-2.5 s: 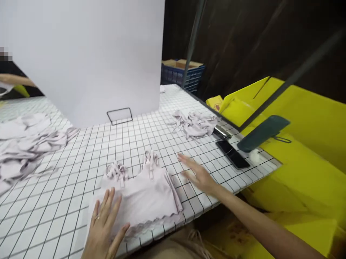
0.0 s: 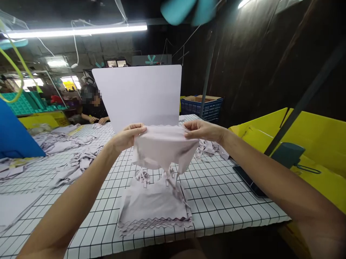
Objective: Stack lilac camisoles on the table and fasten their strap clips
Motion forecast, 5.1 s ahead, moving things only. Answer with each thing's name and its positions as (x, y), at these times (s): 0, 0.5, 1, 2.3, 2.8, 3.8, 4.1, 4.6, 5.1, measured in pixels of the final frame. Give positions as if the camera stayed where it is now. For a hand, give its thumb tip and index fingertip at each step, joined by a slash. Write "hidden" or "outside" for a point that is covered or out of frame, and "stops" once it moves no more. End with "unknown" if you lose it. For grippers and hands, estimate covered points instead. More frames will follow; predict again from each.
lilac camisole with scalloped hem: (164, 146) (147, 139) (145, 127) (152, 197) (154, 200) (155, 201) (150, 197) (154, 196) (155, 198)
left hand: (147, 128)/(140, 132) (126, 133)/(125, 131) (120, 121)/(120, 120) (135, 208)/(134, 195) (126, 204)/(125, 198) (125, 194)/(124, 197) (129, 199)/(126, 188) (134, 212)/(132, 192) (134, 184)/(137, 180)
right hand: (184, 137)/(185, 138) (169, 125)/(172, 125) (165, 115)/(168, 116) (165, 177)/(162, 179) (182, 197)/(192, 205) (178, 192)/(189, 199) (172, 203)/(170, 189) (170, 178)/(167, 173) (138, 157)/(138, 158)

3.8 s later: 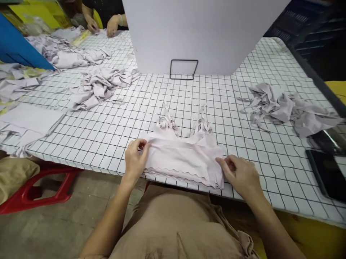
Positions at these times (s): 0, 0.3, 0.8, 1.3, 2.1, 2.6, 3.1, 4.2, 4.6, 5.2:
left hand: (147, 142)/(147, 144) (153, 149)/(149, 135) (157, 160)/(157, 142) (160, 135)/(164, 131) (166, 143)/(170, 139) (178, 141)/(185, 143) (170, 143)/(180, 146) (168, 128)/(172, 129) (177, 148)/(181, 150) (173, 146)/(172, 147)
right hand: (216, 158)/(226, 168) (204, 167)/(205, 151) (216, 144)/(211, 135) (164, 98)/(164, 100) (186, 88)/(180, 93) (175, 161)/(167, 160) (182, 152)/(180, 154) (179, 169)/(179, 175) (178, 139)/(182, 146) (172, 146)/(170, 148)

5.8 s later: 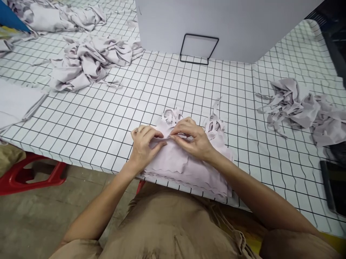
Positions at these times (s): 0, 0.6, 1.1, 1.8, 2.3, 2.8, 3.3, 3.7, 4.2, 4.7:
lilac camisole with scalloped hem: (185, 158) (182, 161) (181, 160) (182, 160) (181, 161) (186, 157) (187, 156) (182, 156) (207, 168) (196, 168)
left hand: (166, 140)/(162, 139) (166, 140)/(166, 141) (165, 139)/(165, 142) (165, 140)/(165, 142) (165, 139)/(166, 142) (165, 142)/(164, 142) (161, 139)/(157, 131) (176, 131)/(177, 130) (223, 134)/(231, 139) (224, 148)/(234, 154)
right hand: (172, 135)/(170, 137) (167, 138)/(166, 141) (166, 137)/(165, 141) (167, 137)/(165, 142) (168, 137)/(166, 142) (170, 130)/(179, 127) (184, 91)/(182, 95) (210, 104)/(222, 106) (277, 109)/(272, 110) (246, 163)/(235, 162)

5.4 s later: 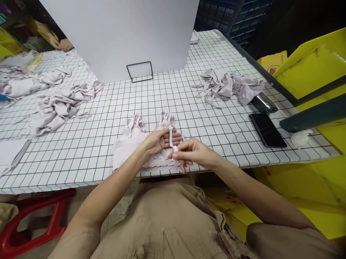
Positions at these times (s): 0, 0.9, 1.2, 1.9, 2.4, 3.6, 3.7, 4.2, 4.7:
left hand: (169, 128)/(176, 131) (174, 120)/(172, 119) (172, 123)/(171, 126) (156, 138)/(154, 137) (156, 139)/(155, 142) stops
right hand: (171, 158)/(173, 163) (173, 112)/(171, 117) (171, 121)/(168, 112) (160, 130)/(160, 132) (154, 135)/(153, 138) (156, 138)/(155, 140) (156, 138)/(155, 140) (161, 135)/(162, 143) (159, 107)/(165, 114)

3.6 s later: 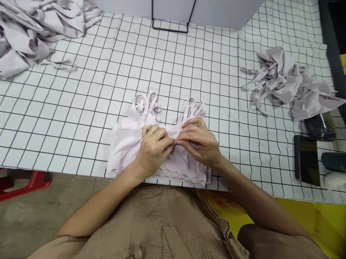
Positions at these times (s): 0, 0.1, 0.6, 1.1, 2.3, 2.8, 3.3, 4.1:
lilac camisole with scalloped hem: hidden hidden hidden hidden (316, 86) hidden (261, 132) hidden
right hand: (178, 140)/(176, 143) (178, 140)/(176, 143) (187, 137)/(183, 148) (198, 91)/(199, 104) (259, 109)/(256, 108) unknown

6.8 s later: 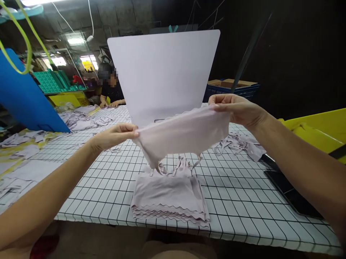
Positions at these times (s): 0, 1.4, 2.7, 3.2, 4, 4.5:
lilac camisole with scalloped hem: (181, 132) (169, 187) (164, 186) (165, 186) (164, 185) (169, 189)
left hand: (141, 136)/(134, 144) (136, 201)/(148, 199) (143, 146)/(144, 148) (154, 156)/(156, 157) (153, 160)/(151, 162) (160, 183)/(158, 177)
right hand: (211, 108)/(210, 109) (199, 214)/(191, 198) (151, 156)/(150, 159) (152, 155)/(149, 157) (149, 161)/(144, 159) (160, 168)/(159, 168)

